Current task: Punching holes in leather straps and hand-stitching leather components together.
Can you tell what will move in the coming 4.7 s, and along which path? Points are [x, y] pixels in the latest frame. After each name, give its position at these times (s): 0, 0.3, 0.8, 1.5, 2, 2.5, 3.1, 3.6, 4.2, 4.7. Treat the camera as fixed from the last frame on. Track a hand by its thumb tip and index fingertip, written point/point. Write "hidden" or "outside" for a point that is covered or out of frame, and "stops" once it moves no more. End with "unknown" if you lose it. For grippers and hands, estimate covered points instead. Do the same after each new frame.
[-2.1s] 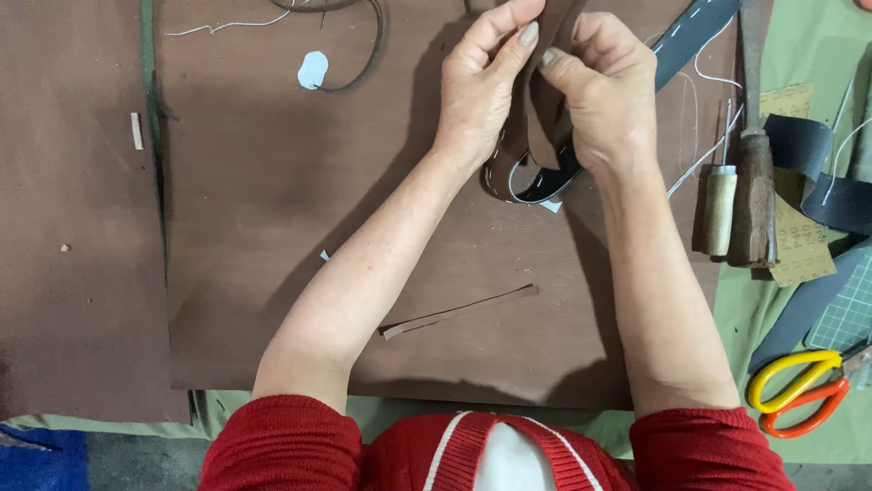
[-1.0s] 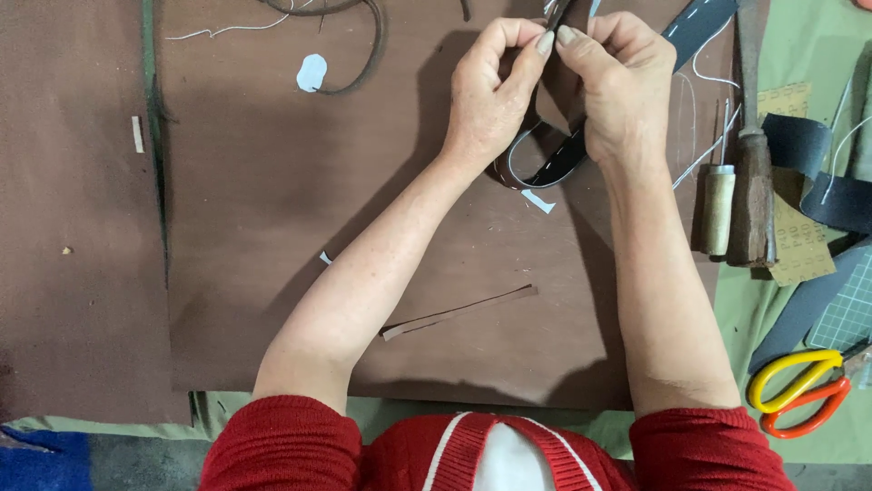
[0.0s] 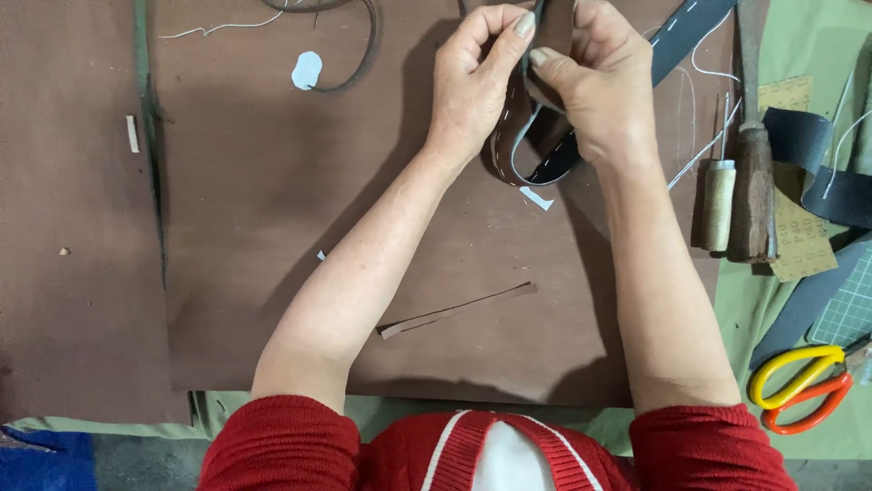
plain brown leather strip: [550, 41] [544, 36] [541, 42] [528, 40] [526, 50] [520, 55] [517, 48] [506, 49] [507, 67] [506, 79]
left hand: [527, 21]/[533, 31] [517, 15]/[520, 36] [507, 11]/[514, 26] [493, 7]/[497, 30] [495, 7]/[489, 38] [489, 9]/[496, 16] [493, 2]/[510, 17] outside/[451, 17] outside/[481, 12] outside/[494, 16]
right hand: [529, 52]/[541, 15] [526, 48]/[565, 24] [522, 63]/[528, 22] [521, 53]/[526, 60] [513, 89]/[526, 61] [505, 105]/[533, 75] [503, 88]/[536, 60] [517, 45]/[516, 58] [510, 50]/[519, 65] [502, 59]/[511, 73]

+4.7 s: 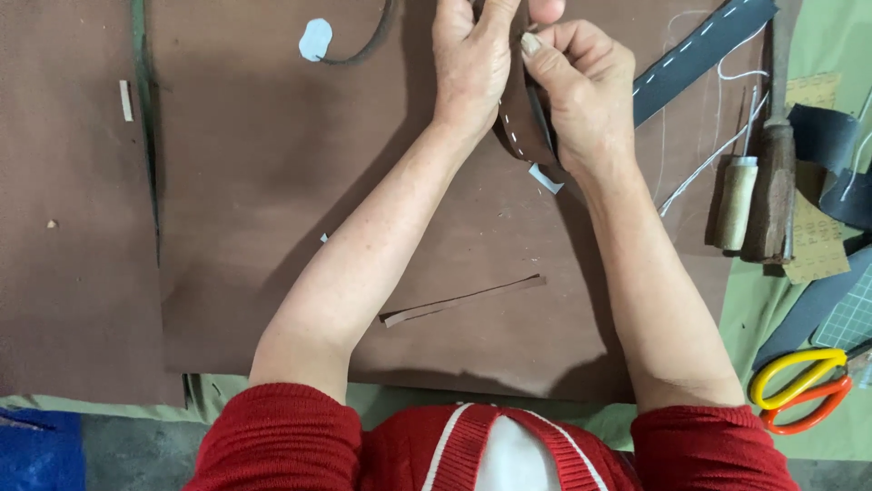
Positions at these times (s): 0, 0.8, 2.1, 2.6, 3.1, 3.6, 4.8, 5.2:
brown and black leather strap with white stitching: [523, 136] [527, 148] [513, 166] [513, 173] [507, 180] [508, 170] stops
plain brown leather strip: [529, 61] [510, 36] [563, 45] [555, 44] [545, 55] [566, 70] [532, 67] [532, 60]
left hand: outside outside outside/[555, 13] outside/[561, 13] outside/[585, 16] outside/[585, 3] outside outside
right hand: [525, 40]/[533, 56] [506, 60]/[527, 77] outside outside outside outside [567, 14]/[562, 15] outside

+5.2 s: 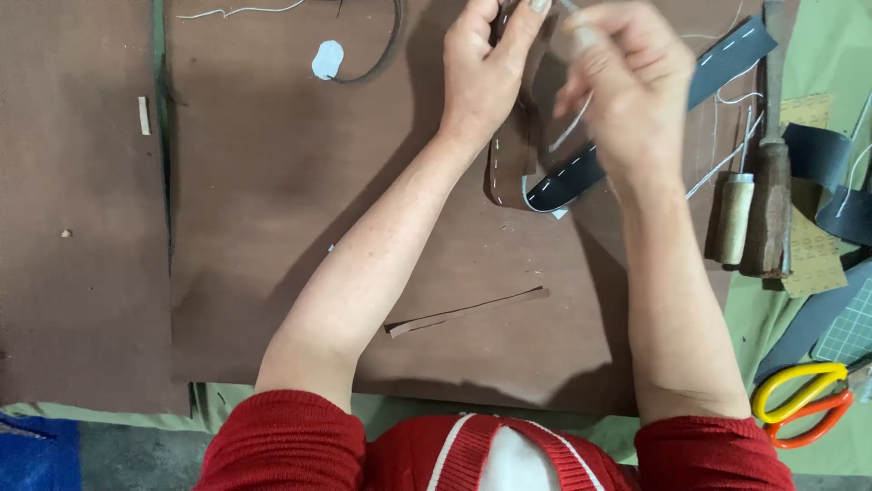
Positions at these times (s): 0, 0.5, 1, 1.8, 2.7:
brown and black leather strap with white stitching: [510, 185] [509, 185] [513, 186] [549, 142] [525, 137]
plain brown leather strip: [534, 82] [524, 75] [543, 64] [635, 31] [637, 79]
left hand: [536, 2]/[536, 5] outside/[509, 24] outside/[516, 36] outside/[476, 7] outside/[491, 10]
right hand: [573, 27]/[573, 27] [561, 35]/[557, 42] [564, 40]/[566, 49] outside/[700, 15] outside

